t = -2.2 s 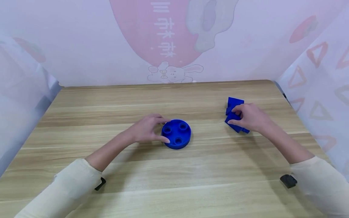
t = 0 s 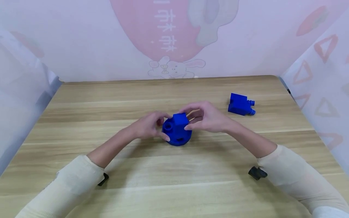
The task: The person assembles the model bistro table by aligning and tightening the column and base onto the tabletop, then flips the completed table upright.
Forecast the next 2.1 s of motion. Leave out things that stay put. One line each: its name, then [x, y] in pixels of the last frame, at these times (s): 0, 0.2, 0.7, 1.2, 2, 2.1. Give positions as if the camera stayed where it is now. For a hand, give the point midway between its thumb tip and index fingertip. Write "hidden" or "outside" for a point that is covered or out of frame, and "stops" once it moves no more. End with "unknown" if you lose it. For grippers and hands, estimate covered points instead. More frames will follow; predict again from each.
blue square leg with threaded tip: [180, 124] [180, 124] [180, 127] [181, 129] [184, 132] [184, 132]
right hand: [175, 121] [176, 122] [173, 125] [175, 125] [176, 131] [176, 131]

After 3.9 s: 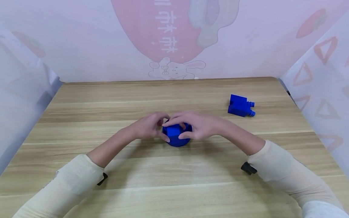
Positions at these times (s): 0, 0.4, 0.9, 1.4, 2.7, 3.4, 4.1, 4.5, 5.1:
blue square leg with threaded tip: [174, 132] [177, 129] [181, 129] [184, 132] [181, 135] stops
right hand: [165, 132] [171, 128] [173, 127] [178, 132] [172, 136] [176, 137] [176, 137] [176, 136] [180, 133]

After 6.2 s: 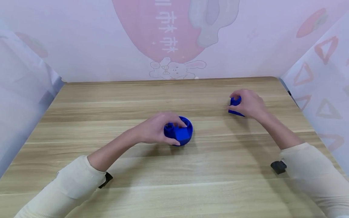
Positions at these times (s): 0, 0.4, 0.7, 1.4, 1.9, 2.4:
round blue tabletop with three sockets: [178, 131] [178, 131] [177, 130] [179, 125] [180, 125] [181, 124]
blue square leg with threaded tip: [182, 134] [182, 134] [178, 133] [171, 126] [170, 123] [168, 120]
blue square leg with threaded tip: [237, 110] [237, 109] [237, 108] [236, 108] [226, 105] [215, 104]
left hand: [176, 136] [176, 135] [173, 133] [167, 126] [164, 124] [164, 120]
right hand: [222, 104] [227, 106] [227, 108] [228, 107] [218, 104] [207, 101]

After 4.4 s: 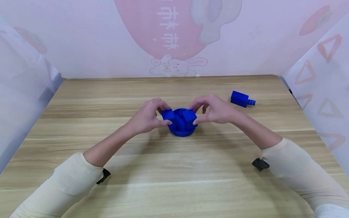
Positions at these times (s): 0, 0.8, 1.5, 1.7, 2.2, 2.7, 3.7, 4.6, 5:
right hand: [184, 117] [182, 117] [185, 119] [186, 120] [183, 116] [189, 119] [188, 123] [183, 124] [183, 121]

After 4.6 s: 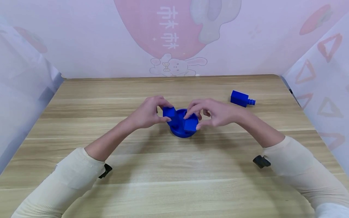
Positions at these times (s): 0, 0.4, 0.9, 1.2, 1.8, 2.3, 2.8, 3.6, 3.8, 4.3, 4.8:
blue square leg with threaded tip: [190, 125] [187, 122] [186, 120] [185, 120] [191, 117] [194, 118] [195, 122] [193, 124] stops
right hand: [183, 124] [183, 121] [178, 119] [179, 120] [186, 118] [186, 118] [186, 122] [187, 125] stops

